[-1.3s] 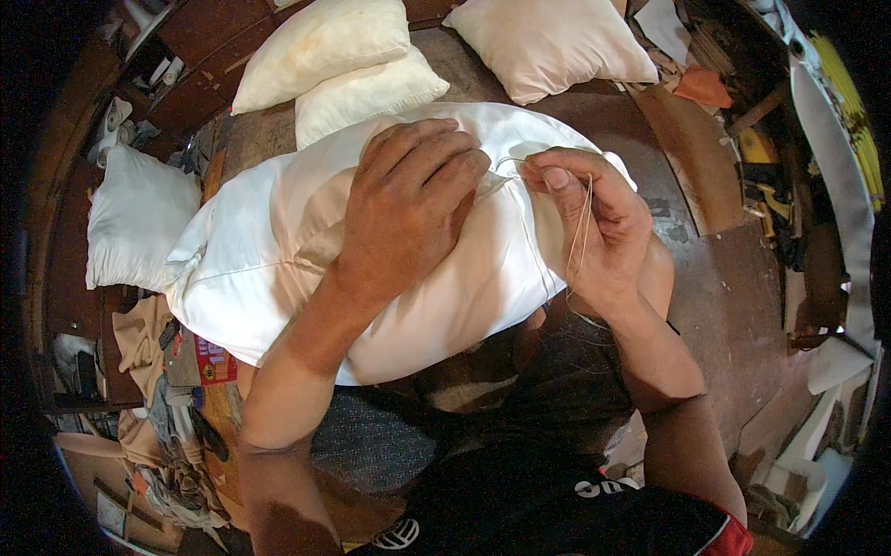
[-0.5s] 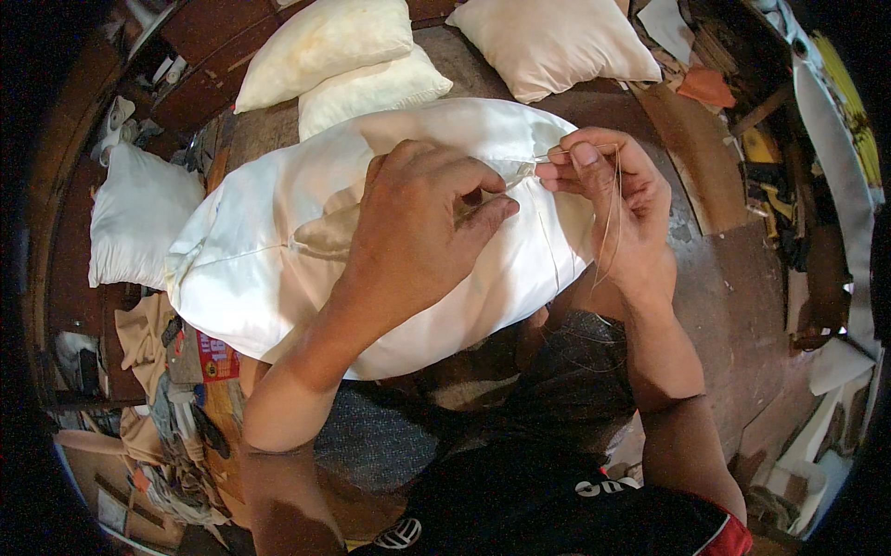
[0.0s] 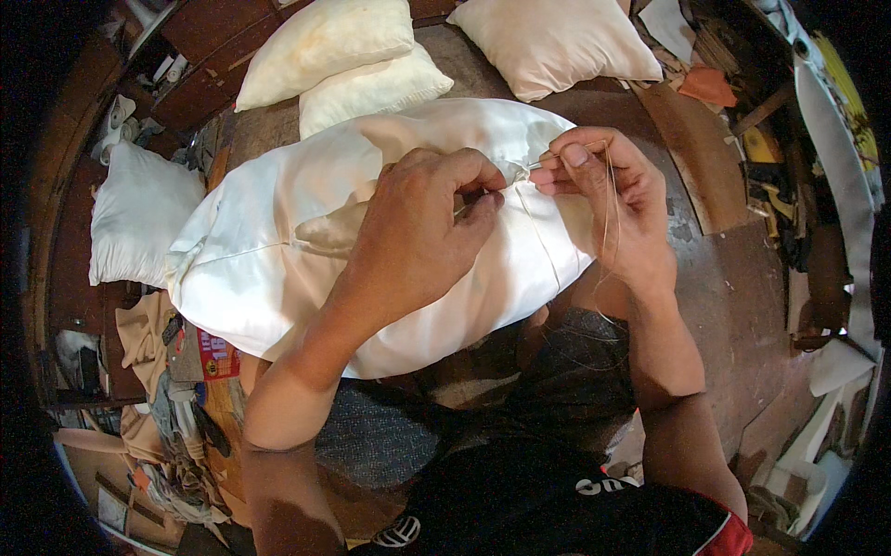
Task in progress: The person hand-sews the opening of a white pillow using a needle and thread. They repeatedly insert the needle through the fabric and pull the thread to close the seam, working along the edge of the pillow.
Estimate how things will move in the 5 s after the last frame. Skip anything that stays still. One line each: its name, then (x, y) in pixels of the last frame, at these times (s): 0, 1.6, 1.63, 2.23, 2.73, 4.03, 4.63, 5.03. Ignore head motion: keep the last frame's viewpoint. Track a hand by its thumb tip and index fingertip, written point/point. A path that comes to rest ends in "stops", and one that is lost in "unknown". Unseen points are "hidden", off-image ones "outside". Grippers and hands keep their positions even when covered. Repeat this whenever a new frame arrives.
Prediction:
large white satin pillow: (390, 236) (385, 242) (385, 242) (392, 239) (395, 233) (398, 231) (420, 220) (393, 225)
curved needle with thread: (515, 178) (522, 196) (521, 196) (523, 181) (467, 190) (117, 425) (527, 244) (538, 143)
left hand: (495, 205)/(485, 190) (501, 202)/(501, 191) (501, 202)/(501, 191) (498, 205)/(494, 191) (440, 207)/(439, 200) (147, 436)/(149, 424) (484, 240)/(481, 218) (475, 170)/(493, 139)
right hand: (572, 147)/(551, 148) (571, 149)/(542, 163) (570, 150)/(542, 163) (555, 160)/(533, 161) (587, 170)/(580, 155) (631, 177)/(629, 130) (582, 255)/(576, 229) (600, 139)/(581, 126)

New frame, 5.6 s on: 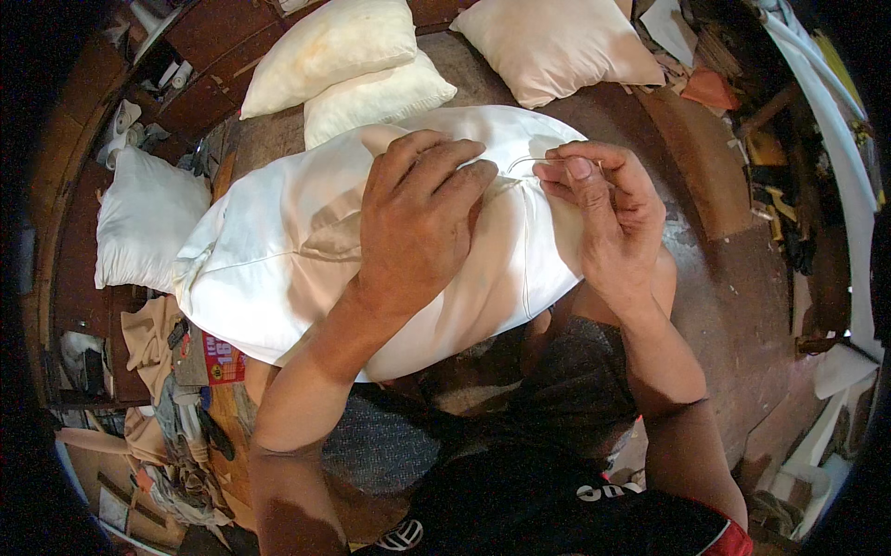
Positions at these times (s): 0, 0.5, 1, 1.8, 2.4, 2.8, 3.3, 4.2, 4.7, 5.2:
curved needle with thread: (522, 160) (520, 166) (513, 177) (536, 179) (491, 208) (491, 208) (504, 202) (514, 208) (514, 186) (457, 206)
left hand: (472, 190)/(489, 168) (475, 186)/(487, 167) (481, 192)/(496, 175) (508, 227)/(492, 210) (485, 229)/(470, 208) (480, 227)/(470, 210) (486, 220)/(479, 204) (498, 214)/(492, 205) (483, 214)/(488, 199) (428, 226)/(429, 216)
right hand: (575, 162)/(559, 151) (568, 169)/(553, 157) (557, 178)/(537, 169) (587, 156)/(563, 150) (574, 159)/(553, 154) (565, 160)/(543, 159) (564, 161)/(540, 162) (554, 169)/(530, 176) (577, 153)/(542, 152) (594, 175)/(588, 160)

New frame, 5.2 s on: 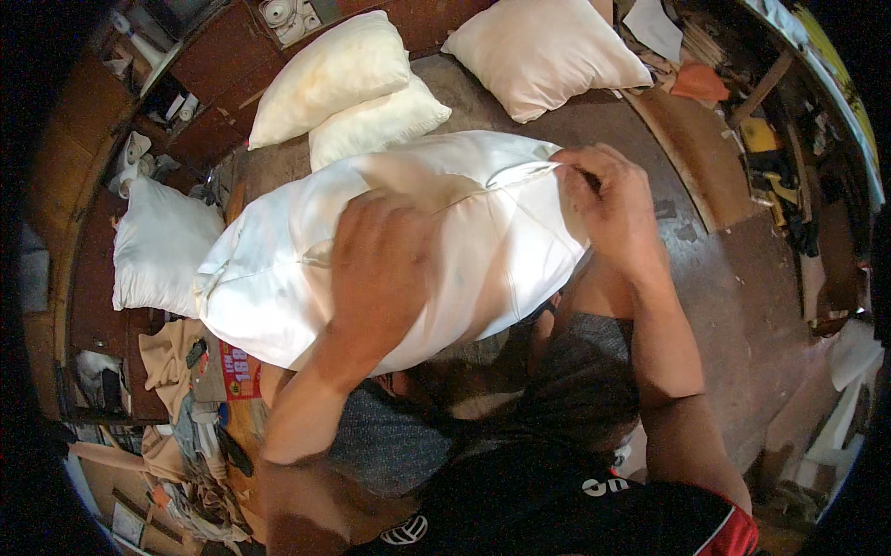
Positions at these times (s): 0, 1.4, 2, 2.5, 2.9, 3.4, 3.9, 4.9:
large white satin pillow: (400, 250) (383, 255) (383, 255) (388, 253) (384, 257) stops
curved needle with thread: (440, 211) (285, 397) (534, 177) (489, 171) (481, 177) (472, 190) (484, 182) (449, 225)
left hand: (417, 231)/(416, 221) (269, 415)/(259, 408) (444, 214)/(443, 197) (446, 201)/(456, 179) (446, 204)/(453, 183) (447, 205)/(456, 187) (442, 193)/(437, 176) (456, 232)/(450, 220)
right hand: (569, 174)/(562, 161) (505, 380)/(481, 250) (588, 171)/(566, 160) (531, 166)/(518, 156) (523, 177)/(510, 167) (511, 188)/(496, 182) (526, 167)/(508, 165) (513, 158)/(494, 169)

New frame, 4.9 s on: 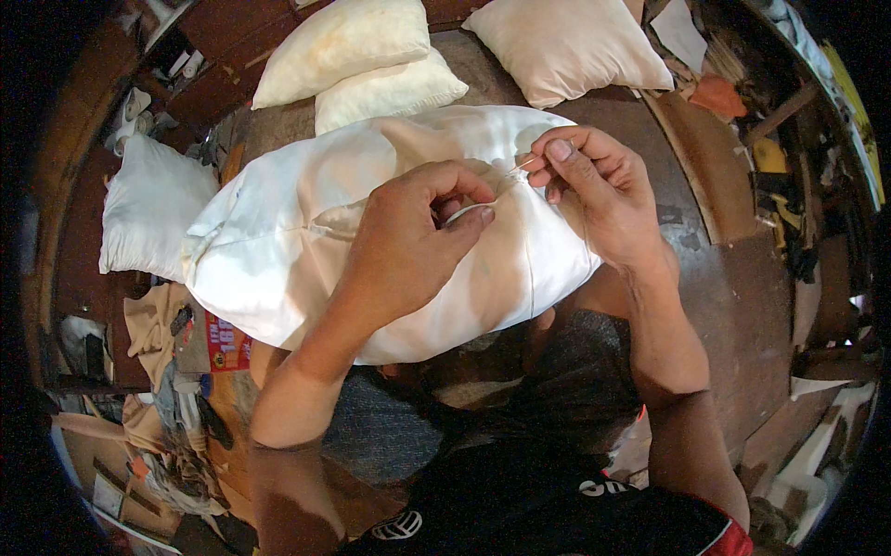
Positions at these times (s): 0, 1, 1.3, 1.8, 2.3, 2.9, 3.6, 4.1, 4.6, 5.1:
large white satin pillow: (397, 234) (408, 231) (410, 231) (408, 232) (406, 233) (407, 230) (414, 224) (407, 219) (413, 220) (419, 224)
curved needle with thread: (476, 206) (486, 191) (488, 192) (488, 194) (485, 185) (515, 174) (377, 212) (107, 365) (102, 395) (474, 340)
left hand: (484, 214)/(476, 201) (480, 198)/(472, 192) (479, 199)/(473, 195) (483, 200)/(481, 197) (482, 190)/(481, 186) (488, 200)/(496, 182) (365, 225)/(361, 208) (113, 392)/(114, 384) (93, 418)/(97, 401) (442, 321)/(440, 307)
right hand: (556, 143)/(532, 151) (551, 145)/(524, 154) (554, 145)/(525, 153) (553, 147)/(525, 159) (561, 148)/(535, 157) (555, 154)/(526, 152) (605, 159)/(598, 153) (613, 150)/(611, 143) (637, 155)/(638, 129) (510, 371)/(490, 330)

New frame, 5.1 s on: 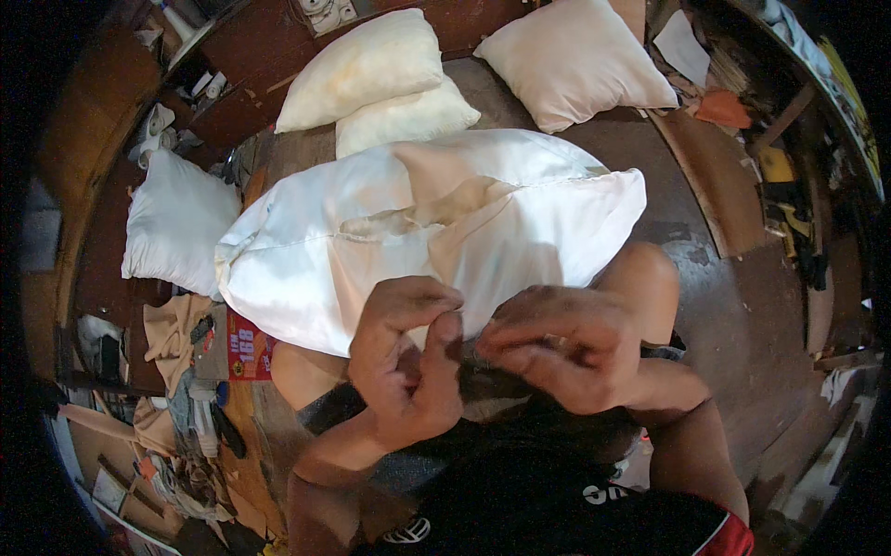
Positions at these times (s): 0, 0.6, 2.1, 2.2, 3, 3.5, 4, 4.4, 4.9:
large white satin pillow: (425, 236) (413, 244) (406, 254) stops
curved needle with thread: (471, 334) (519, 169) (504, 195) (509, 192) (481, 224) (482, 220) (488, 217) (500, 220) (505, 217)
left hand: (444, 319)/(441, 305) (470, 201)/(480, 178) (476, 204)/(467, 185) (479, 212)/(469, 194) (485, 230)/(474, 225) (483, 225)/(482, 217) stops
right hand: (502, 362)/(482, 323) (553, 174)/(540, 159) (532, 186)/(519, 185) (535, 182)/(522, 181) (531, 178)/(516, 188) (530, 176)/(515, 189) (529, 176)/(514, 186) (527, 178)/(511, 190) (529, 180)/(514, 194)

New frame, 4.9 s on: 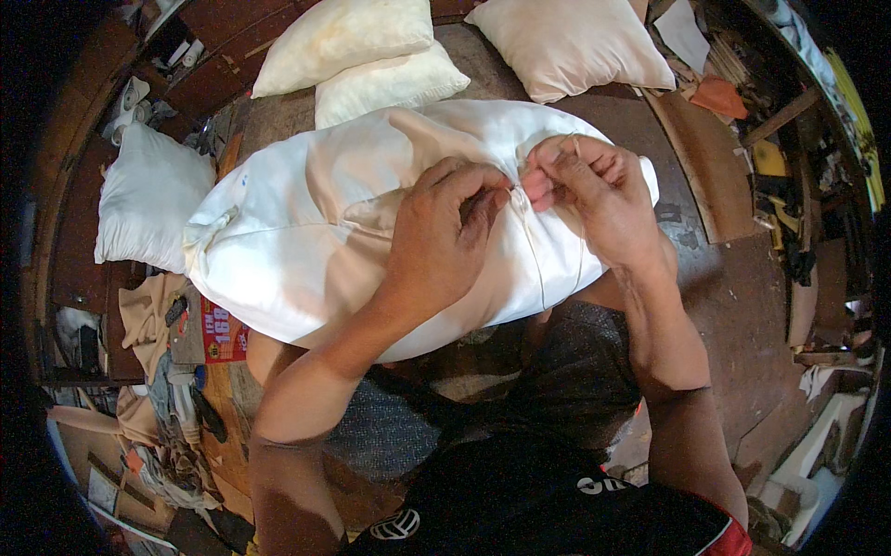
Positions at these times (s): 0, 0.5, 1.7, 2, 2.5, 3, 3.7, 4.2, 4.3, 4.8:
large white satin pillow: (404, 229) (409, 226) (423, 212) (422, 217) (445, 203) (445, 203) (398, 224) stops
curved needle with thread: (514, 189) (527, 174) (112, 421) (111, 391) (443, 308) (570, 187) (512, 155) (508, 155) (506, 156) (496, 174)
left hand: (491, 195)/(493, 185) (496, 200)/(507, 186) (108, 417)/(112, 411) (103, 412)/(107, 399) (414, 322)/(383, 307) (486, 194)/(494, 171) (469, 183)/(479, 165) (466, 184)/(477, 166) (467, 183)/(479, 165) (473, 175)/(477, 155)
right hand: (545, 151)/(525, 165) (551, 152)/(527, 159) (583, 179)/(567, 158) (591, 178)/(573, 152) (498, 353)/(480, 295) (598, 178)/(583, 161) (563, 161)/(546, 149) (558, 165)/(540, 155) (556, 166)/(539, 157) (542, 171)/(525, 167)

